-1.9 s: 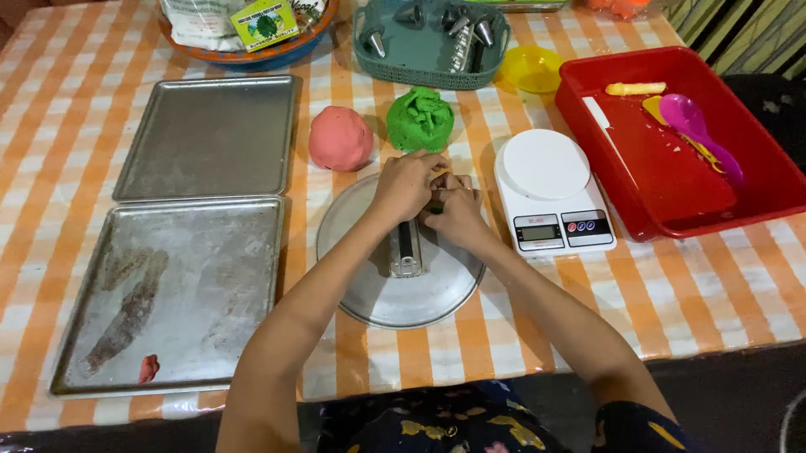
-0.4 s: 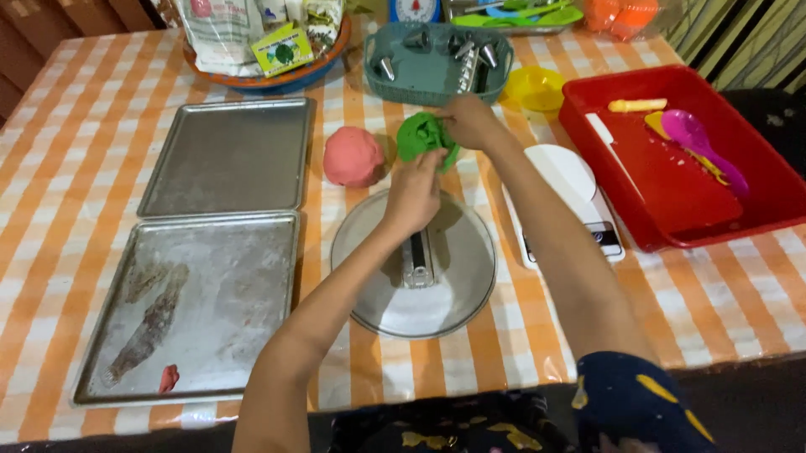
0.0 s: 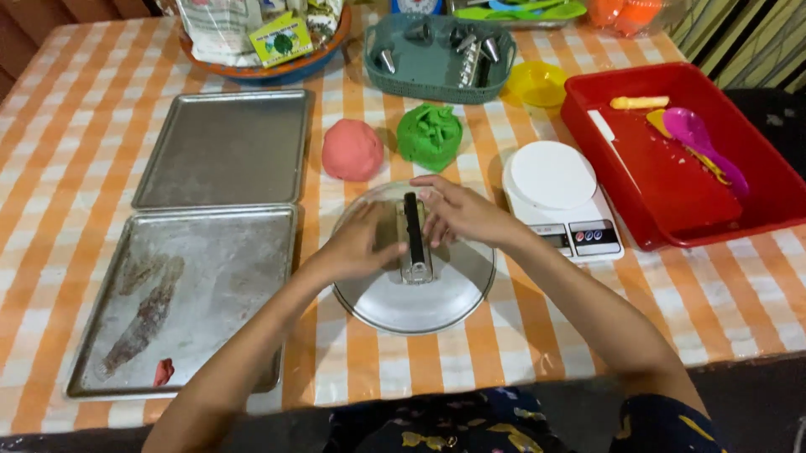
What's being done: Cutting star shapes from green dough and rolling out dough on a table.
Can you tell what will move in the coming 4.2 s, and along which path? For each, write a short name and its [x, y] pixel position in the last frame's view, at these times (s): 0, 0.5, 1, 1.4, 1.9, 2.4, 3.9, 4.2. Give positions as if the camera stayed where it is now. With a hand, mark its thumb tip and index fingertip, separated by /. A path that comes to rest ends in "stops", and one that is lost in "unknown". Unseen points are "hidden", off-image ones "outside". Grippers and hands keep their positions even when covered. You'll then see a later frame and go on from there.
metal star cutter with black handle: [414, 237] [415, 238] [449, 144] [515, 88] [506, 123] [508, 130] stops
left hand: [419, 245]/[394, 203] [414, 303]/[385, 224] [412, 302]/[388, 219] [412, 302]/[385, 217] [414, 302]/[383, 224] [390, 238]/[395, 231] [382, 245]/[383, 227] [383, 244]/[385, 227]
right hand: [423, 193]/[410, 181] [407, 219]/[403, 189] [441, 112]/[448, 57] [511, 113]/[515, 81] [510, 134]/[507, 128] [434, 219]/[430, 219] [422, 217]/[428, 219] [429, 207]/[429, 205]

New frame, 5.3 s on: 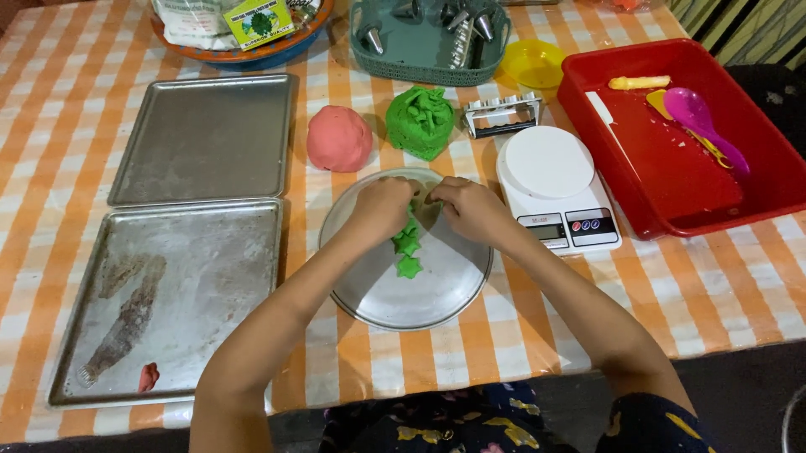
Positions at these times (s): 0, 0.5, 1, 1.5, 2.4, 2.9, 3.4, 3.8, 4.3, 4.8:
green dough star: [411, 205] [336, 207] [263, 209] [259, 207] [359, 211] [259, 207] [266, 215] stops
left hand: [400, 204]/[403, 207] [404, 199]/[414, 190] [251, 205]/[253, 195] [250, 200]/[250, 194] [351, 203]/[357, 187] [249, 203]/[251, 194] [258, 207]/[258, 200] [255, 209]/[255, 202] [327, 205]/[333, 194] [396, 223]/[417, 214]
right hand: [448, 205]/[432, 201] [447, 208]/[431, 204] [443, 206]/[429, 204] [443, 207]/[426, 201] [370, 218]/[367, 211] [452, 199]/[449, 199] [445, 209]/[442, 208] [444, 213]/[442, 212] [438, 205]/[431, 206] [437, 223]/[434, 222]

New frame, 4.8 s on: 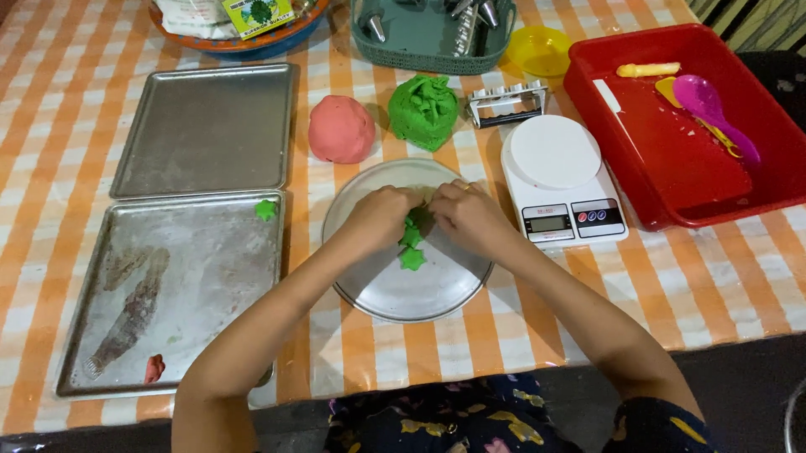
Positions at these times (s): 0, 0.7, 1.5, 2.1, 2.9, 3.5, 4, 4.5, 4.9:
green dough star: [411, 220] [412, 218] [412, 206] [412, 196] [274, 193] [240, 211] stops
left hand: [399, 216]/[420, 207] [399, 209]/[420, 194] [409, 219]/[423, 193] [406, 195]/[419, 180] [270, 192]/[267, 179] [231, 208]/[232, 198] [239, 224]/[230, 206] stops
right hand: [440, 215]/[437, 214] [428, 225]/[425, 217] [431, 223]/[429, 217] [425, 202]/[418, 191] [430, 200]/[428, 195] [430, 204]/[427, 200] stops

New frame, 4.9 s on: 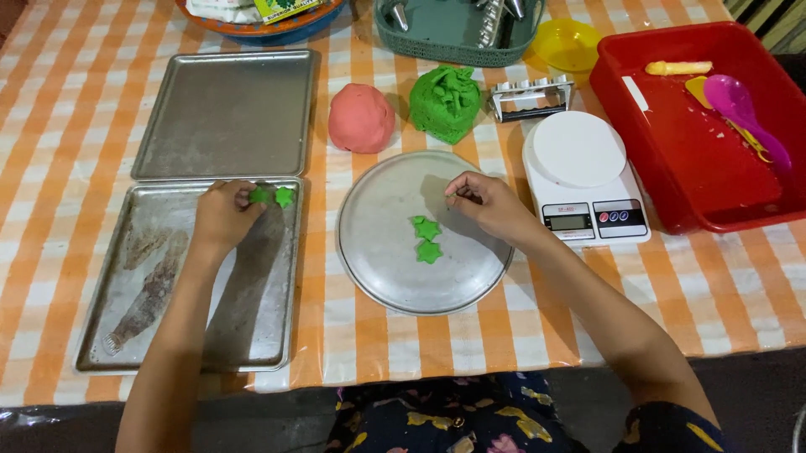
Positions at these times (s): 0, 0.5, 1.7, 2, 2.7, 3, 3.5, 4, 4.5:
green dough star: [427, 229] [427, 229] [427, 229] [427, 229] [427, 229] [427, 229] [435, 233] [315, 177] [235, 191]
left hand: [259, 206]/[252, 190] [268, 202]/[253, 181] [415, 219]/[419, 218] [425, 201]/[424, 192] [424, 230]/[433, 229] [430, 226]/[440, 213] [430, 236]/[448, 220] [312, 186]/[322, 163] [226, 192]/[228, 176]
right hand: [451, 200]/[445, 196] [451, 204]/[445, 197] [449, 213]/[441, 211] [441, 212]/[431, 195] [468, 202]/[451, 195] [467, 202]/[452, 190] [466, 200]/[449, 189] stops

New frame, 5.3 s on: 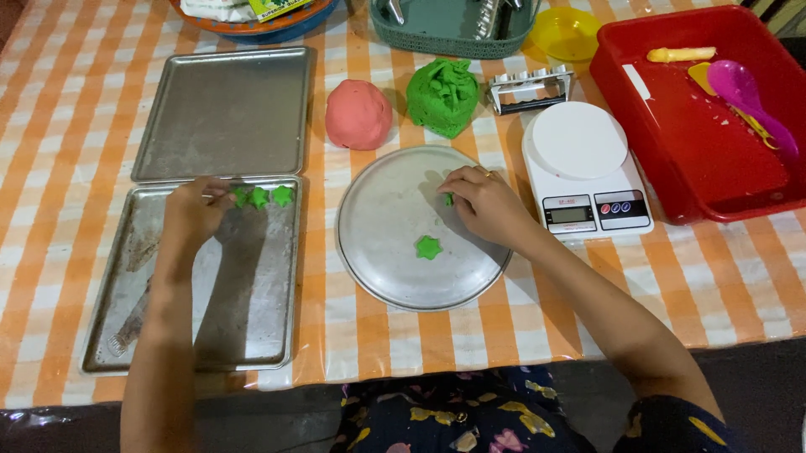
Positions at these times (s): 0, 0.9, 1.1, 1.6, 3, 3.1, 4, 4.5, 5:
left hand: [231, 198]/[226, 187] [259, 201]/[255, 194] [256, 195]/[254, 188] [250, 193]/[258, 187] [257, 202]/[254, 190] [259, 203]/[254, 190] [253, 194]/[249, 194] [371, 222]/[381, 209] [422, 250]/[427, 240]
right hand: [457, 197]/[441, 193] [456, 199]/[440, 194] [456, 199]/[441, 194] [456, 198]/[441, 195] [456, 200]/[441, 197] [456, 201]/[439, 197] [455, 200]/[440, 198] [454, 212]/[441, 212] [449, 219]/[438, 218]

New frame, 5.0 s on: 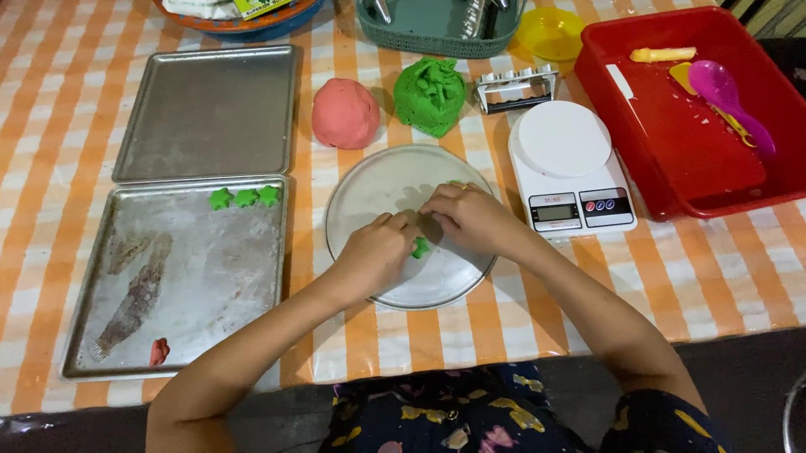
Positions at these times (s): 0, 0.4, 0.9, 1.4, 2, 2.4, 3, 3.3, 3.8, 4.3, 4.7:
green dough star: [419, 247] [419, 250] [180, 186] [194, 196] stops
left hand: [410, 247]/[415, 238] [416, 255]/[422, 240] [172, 193]/[173, 194] [187, 199]/[184, 192] [193, 203]/[183, 198] [194, 188]/[187, 179] [411, 150]/[419, 136] [414, 168]/[414, 162] [464, 85]/[453, 62] [437, 91]/[439, 46] [447, 105]/[408, 45]
right hand: [437, 216]/[426, 215] [441, 212]/[426, 211] [440, 207]/[422, 211] [439, 210]/[421, 212] [439, 211]/[421, 213] [442, 196]/[427, 181] [446, 178]/[444, 174] [456, 184]/[448, 185] [461, 193]/[451, 193] [464, 100]/[465, 78] [443, 96]/[417, 58]

